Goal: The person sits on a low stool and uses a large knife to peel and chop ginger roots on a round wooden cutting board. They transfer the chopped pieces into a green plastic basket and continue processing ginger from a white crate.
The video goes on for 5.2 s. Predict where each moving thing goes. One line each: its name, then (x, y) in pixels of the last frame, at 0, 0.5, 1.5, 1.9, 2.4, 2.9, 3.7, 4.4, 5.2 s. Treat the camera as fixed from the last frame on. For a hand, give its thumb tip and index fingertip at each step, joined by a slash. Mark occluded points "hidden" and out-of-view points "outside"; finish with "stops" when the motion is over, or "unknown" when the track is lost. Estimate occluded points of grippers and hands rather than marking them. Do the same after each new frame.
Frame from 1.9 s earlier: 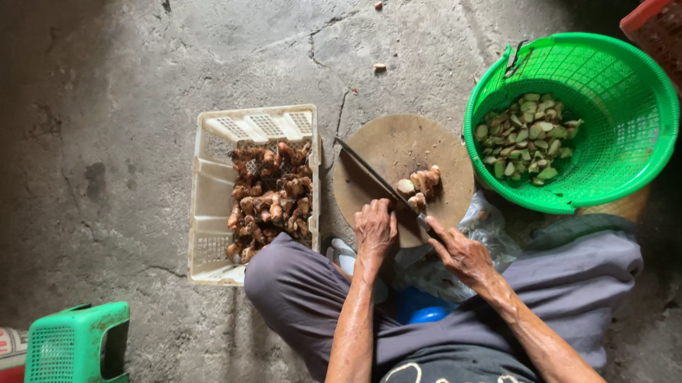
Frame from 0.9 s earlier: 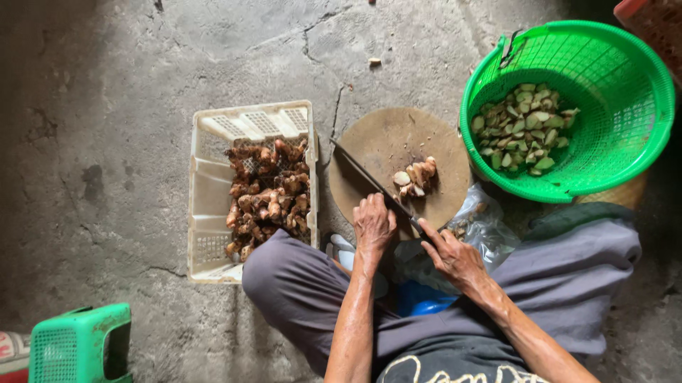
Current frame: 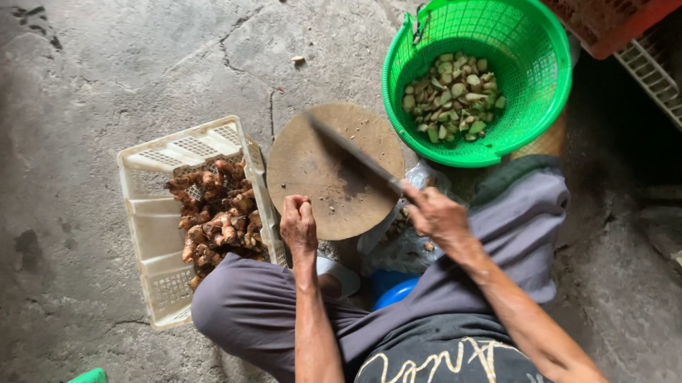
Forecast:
large knife with black handle: (371, 166) (344, 184) (344, 184) (344, 184) (362, 180) (374, 169) (382, 163) (386, 155) (371, 182)
white plastic crate: (197, 218) (197, 218) (197, 218) (197, 218) (197, 218) (206, 225) (222, 246) (218, 251) (218, 251)
knobby ginger root: hidden hidden hidden hidden hidden hidden hidden (237, 254) (322, 217)
left hand: (304, 201)/(307, 200) (396, 255)/(394, 251) (337, 270)/(335, 279) (274, 226)/(279, 218) (306, 223)/(285, 217) (213, 295)/(217, 287) (287, 319)/(287, 327) (242, 262)/(240, 266) (304, 224)/(314, 218)
right hand: (408, 209)/(406, 182) (445, 196)/(444, 193) (444, 178)/(448, 175) (450, 198)/(451, 190) (397, 246)/(385, 213) (410, 233)/(398, 205) (418, 226)/(408, 196) (420, 210)/(411, 193) (414, 232)/(412, 202)

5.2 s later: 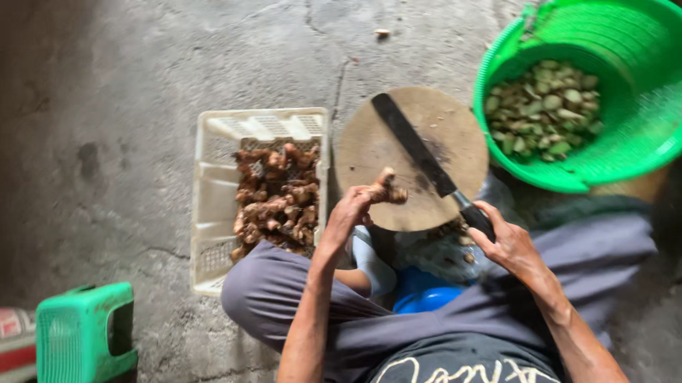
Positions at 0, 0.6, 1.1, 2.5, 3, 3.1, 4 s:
large knife with black handle: (433, 170) (429, 183) (420, 187) (428, 158) (429, 152) (424, 157) (420, 160)
knobby ginger root: (384, 191) (413, 195) (416, 197) (414, 191) stops
left hand: (366, 194)/(374, 191) (391, 189)/(390, 203) (396, 197)/(398, 203) (411, 205)/(397, 205) (413, 206)/(397, 206) stops
right hand: (471, 231)/(479, 201) (476, 250)/(483, 215) (467, 251)/(473, 216) (473, 240)/(483, 205) (472, 240)/(483, 207) (465, 237)/(473, 204) (462, 243)/(468, 210)

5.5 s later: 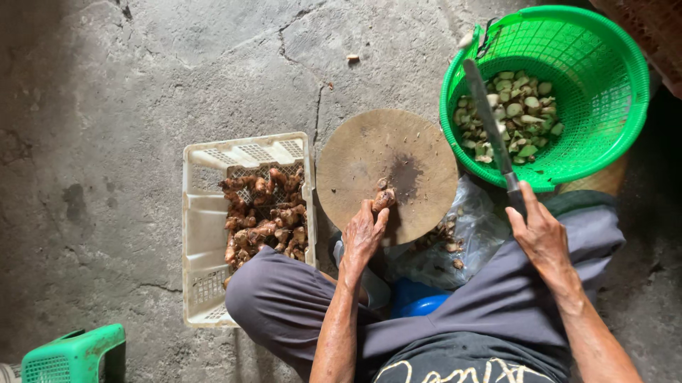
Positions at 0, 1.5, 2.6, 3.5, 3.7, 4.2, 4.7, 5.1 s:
large knife with black handle: (498, 144) (497, 177) (404, 173) (395, 176) (395, 176) (405, 162) (398, 174) (394, 175)
knobby ginger root: (383, 198) (435, 182) (400, 198) (400, 198) (400, 200) (399, 195) stops
left hand: (385, 211)/(373, 206) (432, 198)/(432, 192) (400, 210)/(391, 200) (401, 209)/(391, 195) (400, 208)/(390, 194) (392, 207)/(386, 194) stops
right hand: (510, 213)/(525, 184) (519, 253)/(532, 215) (440, 231)/(441, 199) (438, 235)/(437, 204) (439, 236)/(439, 204) (446, 229)/(450, 197) (442, 234)/(441, 202) (440, 234)/(436, 204)

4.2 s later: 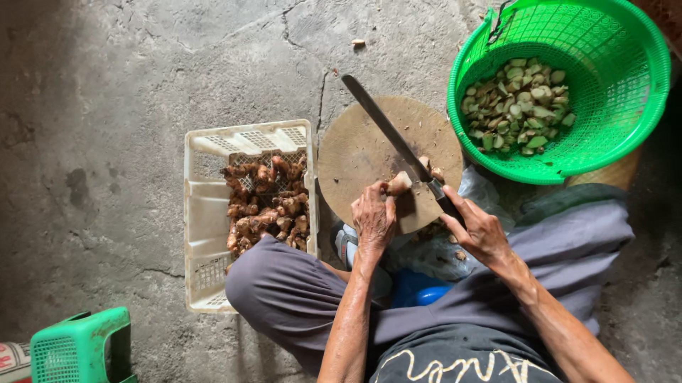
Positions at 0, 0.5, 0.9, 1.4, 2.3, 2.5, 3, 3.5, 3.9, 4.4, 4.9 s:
large knife with black handle: (404, 151) (397, 164) (393, 165) (388, 167) (390, 161) (392, 140) (391, 137) (385, 167) (388, 158) (380, 167) (377, 171)
knobby ginger root: (397, 185) (396, 189) (396, 185) (390, 185) (390, 182) (391, 180) (392, 182) (388, 185) stops
right hand: (445, 219)/(449, 187) (441, 225)/(440, 193) (438, 225)/(435, 194) (430, 223)/(426, 194) (438, 226)/(438, 196) (438, 220)/(442, 189) (444, 225)/(448, 193) (434, 229)/(429, 199) (431, 218)/(429, 184) (424, 224)/(419, 195) (425, 228)/(416, 199)

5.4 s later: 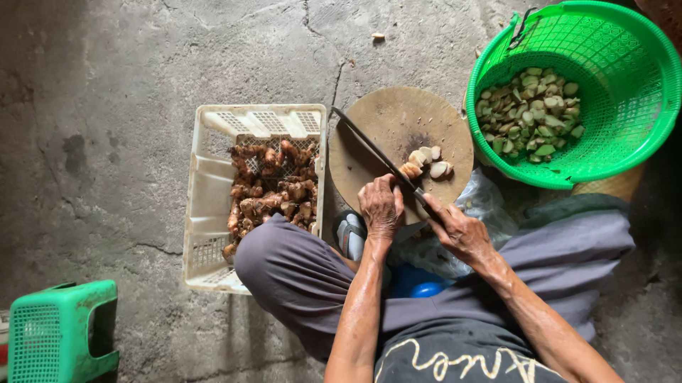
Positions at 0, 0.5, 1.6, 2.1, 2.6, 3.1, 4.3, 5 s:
large knife with black handle: (389, 166) (385, 159) (508, 152) (447, 165) (408, 148) stops
pale ginger slices: (426, 163) (426, 163) (508, 110) hidden hidden hidden hidden hidden
left hand: (397, 191)/(392, 180) (394, 189)/(392, 183) (353, 188)/(330, 180) (354, 186)/(328, 179) (353, 186)/(330, 179) (353, 188)/(328, 181) (355, 193)/(330, 187) (357, 188)/(332, 180)
right hand: (430, 223)/(426, 194) (431, 227)/(430, 199) (529, 235)/(544, 205) (483, 221)/(486, 191) (520, 202)/(523, 205) (497, 225)/(501, 227) (520, 227)/(517, 223) (448, 195)/(446, 166)

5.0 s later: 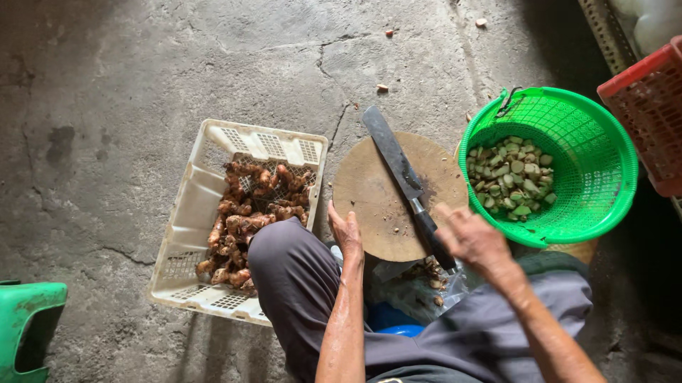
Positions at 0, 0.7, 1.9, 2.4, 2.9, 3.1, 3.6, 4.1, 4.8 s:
large knife with black handle: (408, 184) (409, 178) (427, 171) (427, 171) (430, 178) (438, 184) (433, 187) (415, 193) (412, 173)
branched ginger root: hidden hidden (290, 232) (290, 233) (272, 219) (254, 193) (401, 201) stops
left hand: (352, 212)/(329, 200) (352, 203)/(321, 188) (265, 243)/(271, 247) (284, 242)/(278, 249) (258, 235)/(263, 243) (230, 213)/(233, 222) (389, 209)/(380, 207) stops
right hand: (441, 231)/(442, 204) (434, 244)/(434, 214) (450, 238)/(457, 217) (450, 235)/(457, 214) (448, 234)/(454, 211) (456, 236)/(454, 217) (455, 245)/(468, 217) (442, 253)/(450, 224) (445, 255)/(456, 226)

